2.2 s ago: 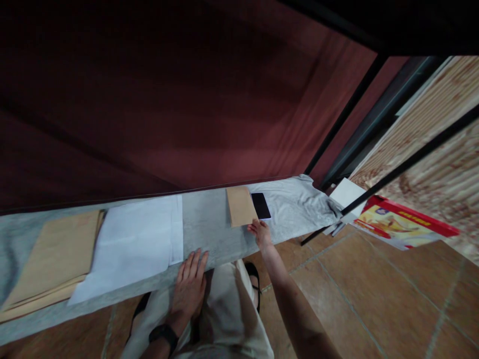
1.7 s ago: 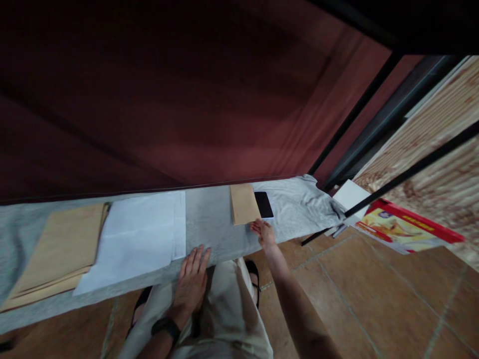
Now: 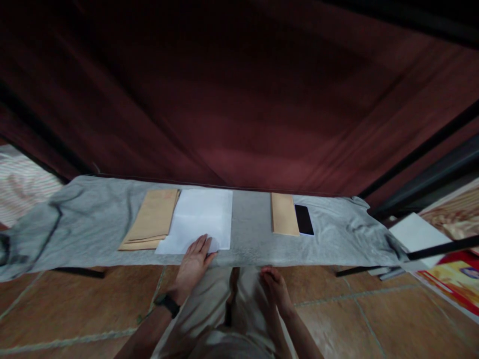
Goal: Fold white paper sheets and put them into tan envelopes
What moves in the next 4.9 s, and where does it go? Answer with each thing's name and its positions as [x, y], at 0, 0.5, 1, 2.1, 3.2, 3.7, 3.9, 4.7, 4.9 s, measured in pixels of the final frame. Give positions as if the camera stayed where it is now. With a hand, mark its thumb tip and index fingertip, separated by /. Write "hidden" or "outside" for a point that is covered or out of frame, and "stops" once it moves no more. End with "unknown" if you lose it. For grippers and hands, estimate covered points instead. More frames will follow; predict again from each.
white paper sheet: [199, 219] [209, 227] [251, 238] [259, 228] [248, 229] [246, 229] stops
left hand: [214, 253]/[212, 240] [229, 251]/[236, 242] [231, 252]/[231, 242] [230, 228]/[236, 224] [224, 233]/[228, 231] [228, 240]/[225, 229] [231, 237]/[229, 225] [242, 217]/[240, 206] [241, 215]/[240, 205]
right hand: [264, 274]/[263, 275] [259, 259]/[254, 261] [266, 252]/[264, 250] [280, 243]/[277, 242] [267, 239]/[266, 240] [263, 240]/[262, 227] [253, 242]/[254, 229] [250, 217]/[251, 208] [251, 213]/[254, 205]

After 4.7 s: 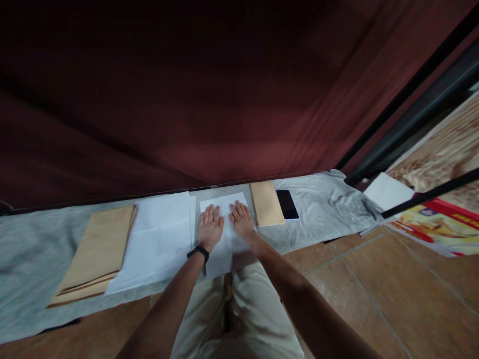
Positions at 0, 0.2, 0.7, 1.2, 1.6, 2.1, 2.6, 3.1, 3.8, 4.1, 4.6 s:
left hand: [222, 219]/[218, 208] [221, 216]/[218, 206] [228, 251]/[230, 235] [214, 271]/[227, 259] [208, 279]/[218, 269] [203, 272]/[207, 267] [201, 251]/[199, 259] [201, 242]/[199, 248] [200, 233]/[196, 236] stops
right hand: [231, 216]/[231, 206] [232, 211]/[233, 201] [239, 241]/[235, 228] [258, 262]/[249, 248] [260, 261]/[254, 259] [254, 254]/[248, 253] [251, 237]/[251, 242] [248, 232]/[252, 236] [244, 222]/[250, 223] [245, 220]/[249, 219] [234, 228]/[234, 217]

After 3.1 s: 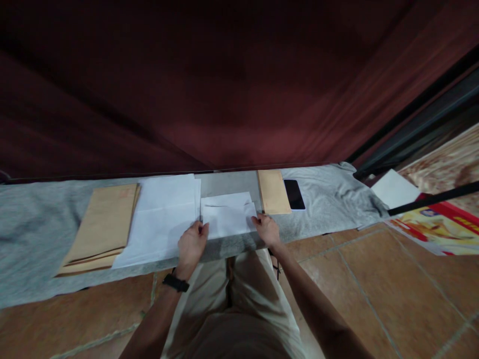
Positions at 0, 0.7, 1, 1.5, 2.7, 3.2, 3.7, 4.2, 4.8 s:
left hand: [206, 225]/[203, 231] [205, 216]/[200, 219] [206, 215]/[201, 218] [206, 215]/[201, 216] [224, 220]/[225, 205] [225, 215]/[220, 203] [226, 213]/[222, 200] [223, 211]/[214, 200] [225, 228]/[224, 214]
right hand: [253, 219]/[256, 223] [250, 209]/[255, 210] [250, 207]/[254, 206] [239, 214]/[240, 203] [223, 212]/[221, 202] [231, 213]/[231, 201] [238, 213]/[241, 200] stops

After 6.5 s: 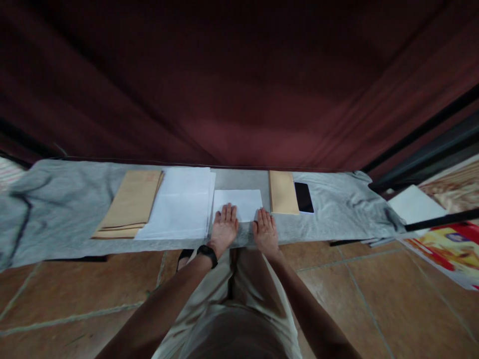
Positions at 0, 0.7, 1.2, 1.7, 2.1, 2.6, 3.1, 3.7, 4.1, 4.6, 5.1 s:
white paper sheet: [238, 205] [237, 205] [238, 205] [238, 205] [237, 205] [238, 205] [238, 205] [239, 202] [241, 191] [250, 215] [241, 208]
left hand: [236, 221]/[235, 207] [235, 221]/[234, 207] [235, 221]/[232, 207] [235, 221]/[232, 207] [236, 220]/[234, 206] [230, 205]/[225, 194] [232, 224]/[234, 214] [232, 217]/[237, 214] [237, 210]/[235, 213] [234, 222]/[229, 223] [226, 223]/[220, 222]
right hand: [255, 224]/[258, 211] [244, 203]/[245, 193] [231, 206]/[229, 198] [241, 201]/[243, 191] [249, 217]/[250, 206] [250, 219]/[251, 207] [251, 219]/[253, 208] [259, 220]/[259, 209] [264, 222]/[258, 218] [257, 228]/[256, 224] unknown

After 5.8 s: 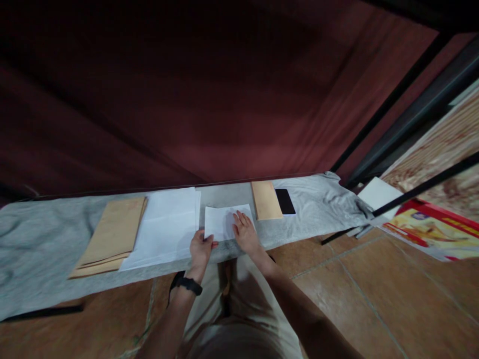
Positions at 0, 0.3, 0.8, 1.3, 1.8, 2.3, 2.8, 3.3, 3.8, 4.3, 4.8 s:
left hand: [215, 235]/[209, 231] [213, 240]/[207, 235] [238, 225]/[236, 215] [229, 222]/[226, 211] [221, 227]/[218, 215] [222, 226]/[217, 215] [222, 226]/[217, 215] [233, 227]/[229, 214] [232, 229]/[228, 216] [230, 233]/[231, 219] [227, 234]/[229, 219]
right hand: [235, 227]/[233, 215] [230, 229]/[229, 218] [235, 230]/[231, 216] [234, 228]/[232, 217] [224, 223]/[224, 213] [229, 221]/[233, 210] [238, 226]/[244, 214] [241, 229]/[246, 216] [241, 229]/[246, 216] [231, 229]/[233, 216] [229, 229]/[229, 219]

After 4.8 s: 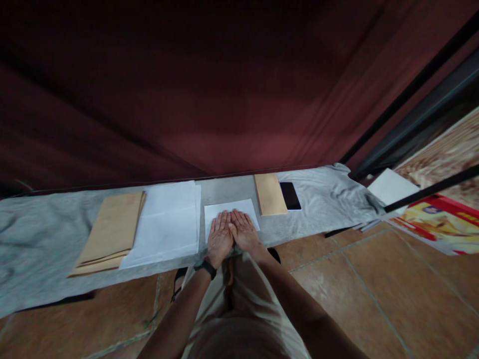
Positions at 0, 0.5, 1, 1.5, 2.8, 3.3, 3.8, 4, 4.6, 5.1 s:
left hand: [229, 230]/[230, 215] [226, 230]/[222, 216] [221, 233]/[214, 220] [232, 229]/[230, 215] [225, 221]/[219, 209] [223, 233]/[216, 219] [229, 245]/[225, 229] [235, 246]/[235, 229] [234, 248]/[231, 231] [242, 232]/[238, 217]
right hand: [230, 226]/[230, 214] [235, 226]/[237, 213] [246, 231]/[248, 217] [240, 226]/[238, 215] [241, 219]/[246, 207] [246, 232]/[251, 218] [249, 238]/[252, 223] [240, 241]/[238, 228] [245, 242]/[247, 226] [247, 241]/[250, 226]

